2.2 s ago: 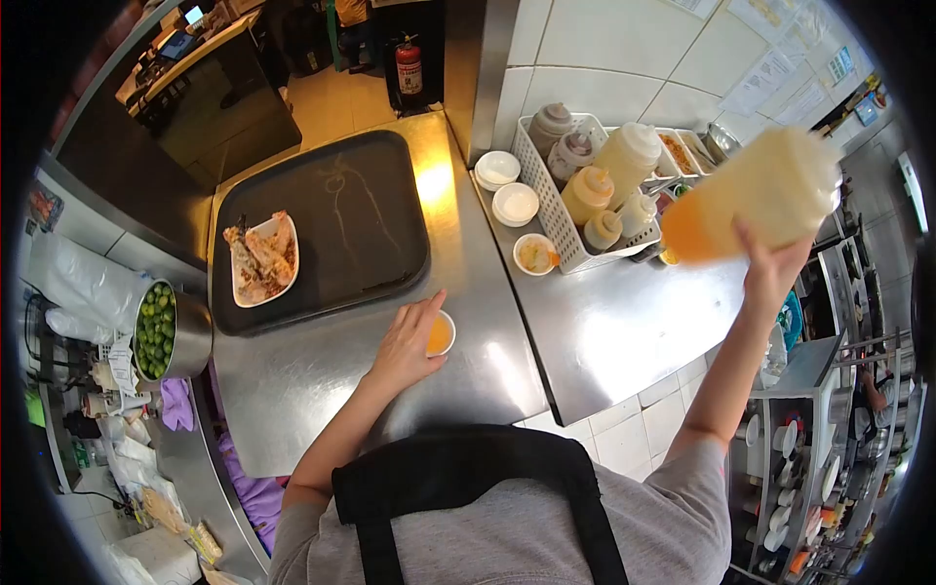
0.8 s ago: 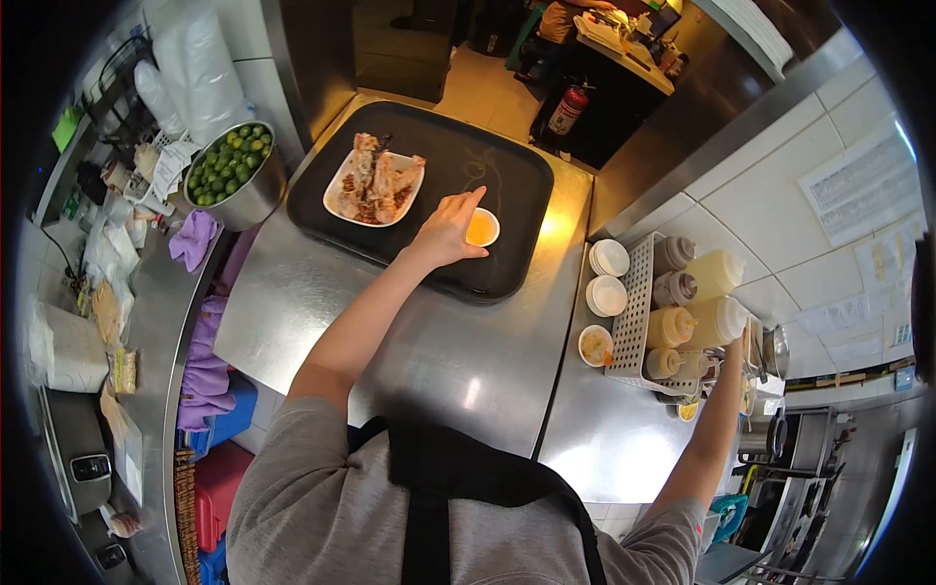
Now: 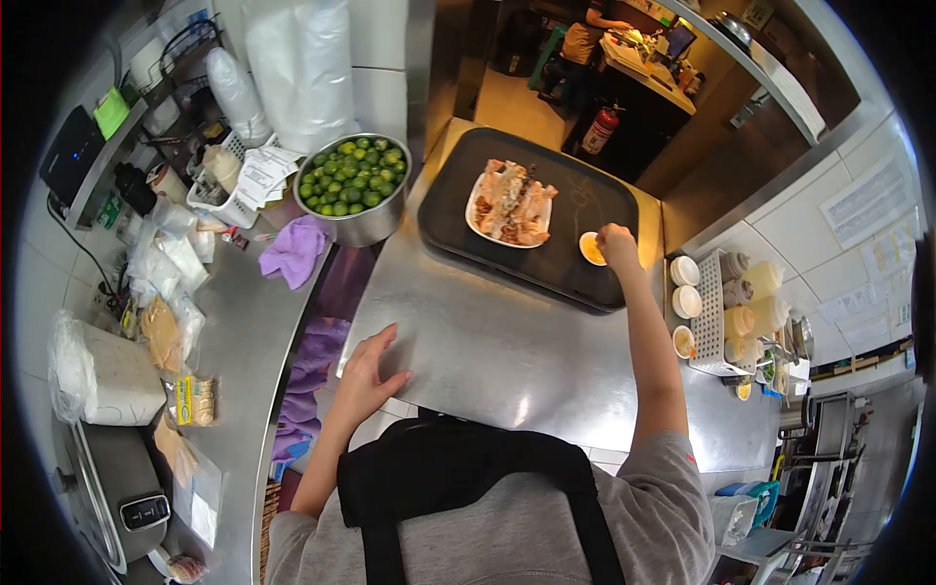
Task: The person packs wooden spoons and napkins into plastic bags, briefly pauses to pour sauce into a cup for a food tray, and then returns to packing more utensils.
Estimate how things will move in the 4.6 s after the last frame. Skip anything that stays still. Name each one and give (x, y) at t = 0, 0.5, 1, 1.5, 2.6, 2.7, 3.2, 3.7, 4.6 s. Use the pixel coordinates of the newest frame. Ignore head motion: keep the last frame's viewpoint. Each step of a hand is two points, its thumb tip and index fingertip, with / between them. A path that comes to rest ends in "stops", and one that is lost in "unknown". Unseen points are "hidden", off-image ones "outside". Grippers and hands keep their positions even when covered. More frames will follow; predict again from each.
left hand: (408, 376)/(394, 327) (320, 423)/(299, 399) (275, 328)/(265, 315) (292, 269)/(286, 255) (245, 295)/(230, 277) (258, 314)/(243, 295) (254, 465)/(244, 456) (304, 496)/(296, 488) (285, 489)/(281, 488)
right hand: (600, 237)/(601, 237) (584, 208)/(585, 196) (298, 268)/(299, 263) (304, 261)/(304, 257) (310, 277)/(303, 268) (313, 275)/(303, 264) unknown

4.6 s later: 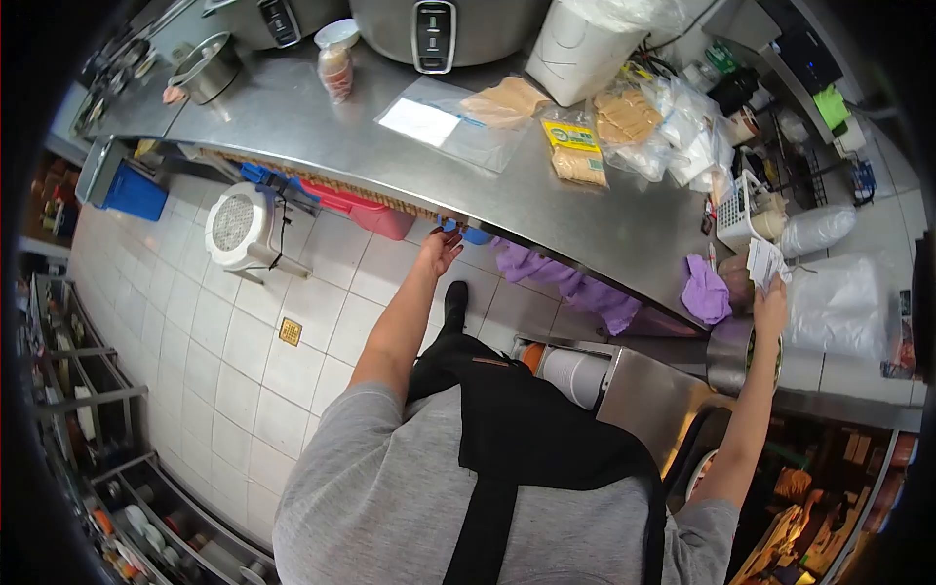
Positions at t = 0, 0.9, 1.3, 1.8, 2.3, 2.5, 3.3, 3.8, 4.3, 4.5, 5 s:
small flat wooden stick: hidden hidden (754, 510) (731, 506) stops
left hand: (448, 233)/(443, 224) (613, 370)/(623, 354) (589, 380)/(598, 373) (589, 373)/(599, 362) (587, 365)/(597, 353) (585, 359)/(595, 348) (564, 299)/(571, 284) (525, 195)/(531, 188) (574, 197)/(583, 185) (542, 192)/(549, 179) (559, 192)/(580, 165)
right hand: (763, 291)/(771, 281) (626, 387)/(641, 363) (755, 510)/(757, 513) (778, 520)/(780, 523) unknown

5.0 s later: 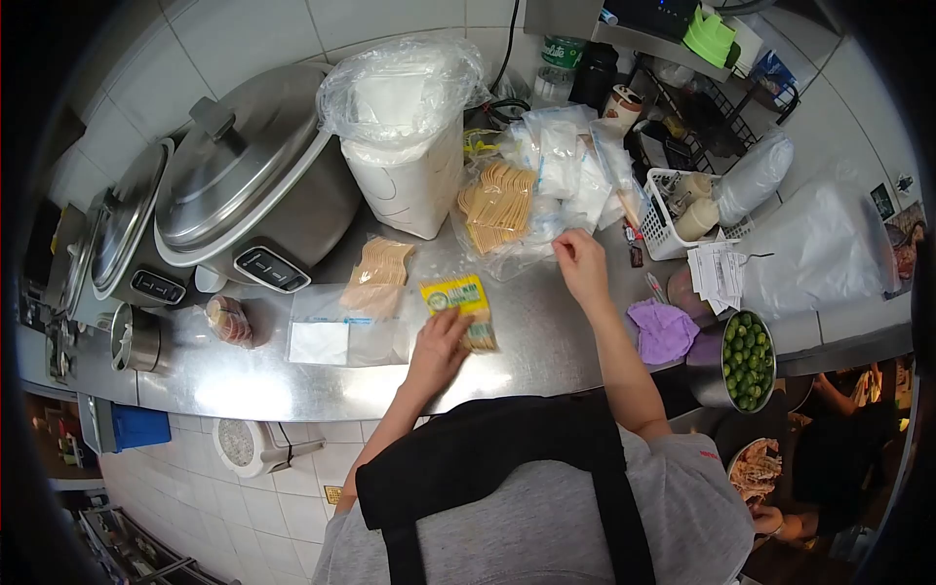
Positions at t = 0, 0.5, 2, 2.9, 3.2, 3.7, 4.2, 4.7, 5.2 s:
yellow-labeled pack of wooden utensils: (459, 310) (456, 286) (437, 298) stops
clear plastic bag: hidden (530, 258) (532, 293) (520, 323) (516, 346) (524, 331) (534, 248) (464, 277) (464, 315)
left hand: (466, 353)/(470, 317) (497, 330)/(503, 303) (496, 327)/(498, 309) (485, 316)/(478, 304) (505, 314)/(486, 280) (501, 323)/(491, 277) (496, 224)/(517, 209) (419, 344)/(419, 341) (449, 361)/(466, 346)
right hand: (556, 243)/(559, 244) (546, 260)/(547, 255) (553, 291)/(549, 289) (536, 293)/(544, 290) (504, 329)/(515, 326) (547, 299)/(564, 298) (577, 242)/(582, 230) (540, 278)/(550, 279) (444, 106)/(449, 104)

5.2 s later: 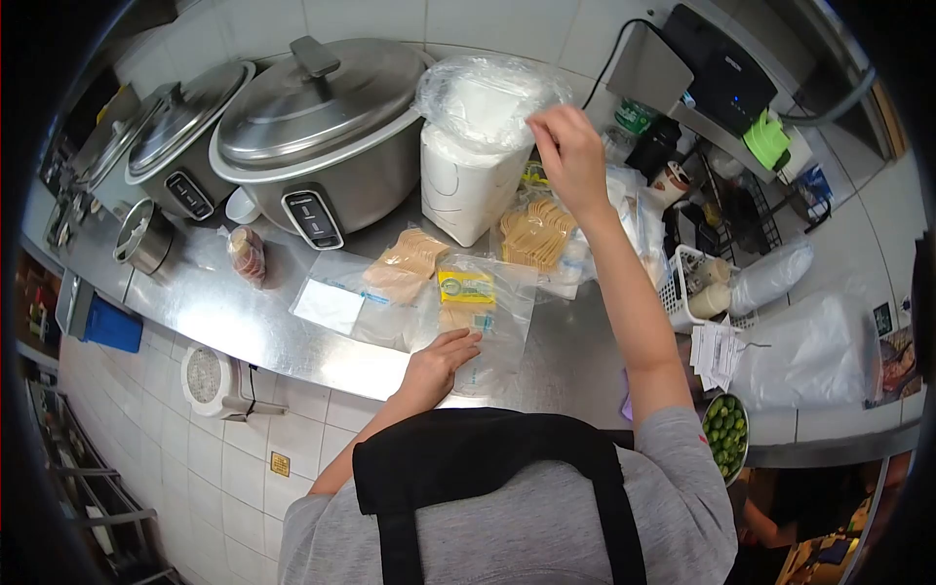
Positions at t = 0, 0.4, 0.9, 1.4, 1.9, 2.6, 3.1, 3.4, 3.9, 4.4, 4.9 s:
clear plastic bag: (483, 322) (474, 322) (478, 310) (499, 289) (539, 296) (503, 323) (504, 315) (492, 318) (380, 340) (387, 348) (380, 354)
white folded napkin: hidden hidden (542, 84) (548, 379) (535, 307) (478, 321) (475, 321) (459, 327) (353, 357) (355, 356) (345, 354)
left hand: (455, 359)/(476, 350) (449, 359)/(465, 349) (465, 343)/(490, 328) (507, 324)/(540, 296) (548, 374)/(588, 349) (520, 410)/(560, 391) (449, 295)/(452, 264) (440, 307)/(442, 266) (327, 346)/(309, 316) (321, 358)/(320, 343) (380, 356)/(373, 332)
right hand: (536, 129)/(540, 129) (508, 100)/(505, 99) (569, 91)/(575, 64) (565, 395)/(559, 372) (552, 327)/(549, 305) (491, 317)/(493, 298) (494, 317)/(496, 291) (484, 320)/(489, 294) (559, 311)/(559, 312) (543, 267)/(543, 261) (552, 255)/(561, 247)

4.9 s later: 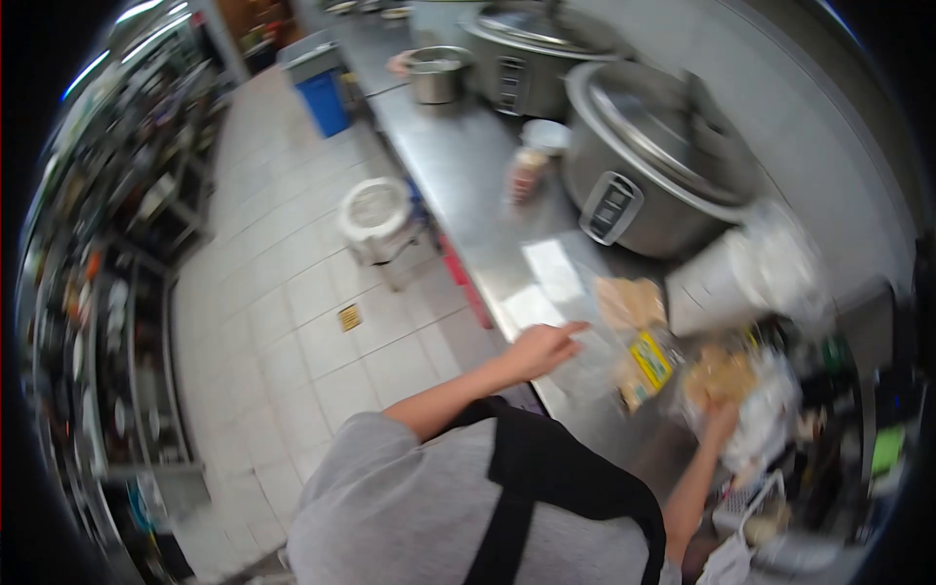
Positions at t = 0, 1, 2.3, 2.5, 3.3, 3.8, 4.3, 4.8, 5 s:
clear pack of wooden forks: (721, 376) (725, 403) (734, 403) stops
wooden fork: hidden hidden (591, 352) (593, 355) (596, 372) (614, 388) stops
left hand: (574, 346)/(585, 325) (566, 365)/(578, 350) (603, 344)/(612, 338) (606, 348)/(614, 344) (607, 339)/(622, 356) (632, 366)/(645, 385) (639, 381)/(647, 382) (636, 385)/(651, 377) (633, 383)/(649, 371)
right hand: (712, 397)/(720, 398) (756, 409)/(757, 413) (700, 411)/(701, 409) (705, 406)/(709, 400) (701, 393)/(701, 396) (703, 396)/(699, 397) (697, 384)/(703, 390) (706, 391)/(708, 395) (706, 391)/(705, 394)

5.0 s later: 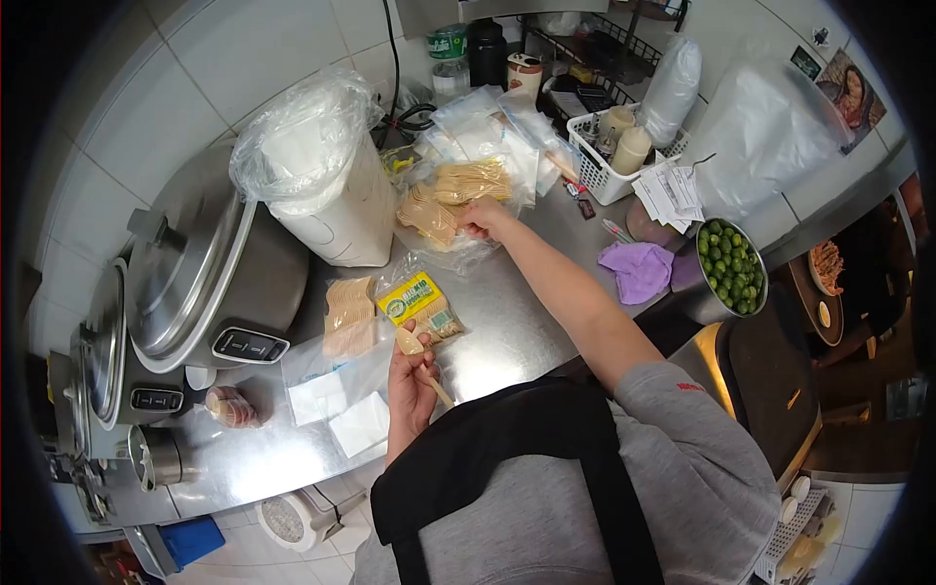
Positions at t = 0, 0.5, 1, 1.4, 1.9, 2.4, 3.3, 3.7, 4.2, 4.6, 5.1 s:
clear pack of wooden spoons: (427, 216) (427, 215) (427, 213) (433, 225) (439, 220) (436, 219) (431, 218) (431, 219) (425, 219) (423, 222) (413, 238)
wooden fork: (426, 367) (435, 362) (439, 354) (455, 290) (463, 284) (460, 250) (459, 246) (457, 255) (454, 267) (452, 277) (437, 324)
wooden spoon: hidden hidden hidden hidden hidden hidden hidden hidden (478, 248) (496, 257) (452, 334)
left hand: (417, 352)/(409, 324) (432, 344)/(432, 318) (439, 336)/(440, 308) (447, 249)/(461, 239) (466, 237)/(470, 234) (470, 245)/(459, 229) (467, 247)/(464, 224) (469, 247)/(465, 226) (453, 229)/(451, 221) (422, 239)/(450, 238) (394, 281)/(411, 280)
right hand: (453, 222)/(456, 223) (452, 217)/(455, 213) (455, 214)/(457, 208) (474, 226)/(476, 226) (488, 229)/(492, 226) (475, 234)/(473, 230) (471, 233)/(470, 230) (473, 229)/(473, 223) (503, 265)/(503, 256) (516, 278)/(517, 285) (460, 332)/(446, 312)

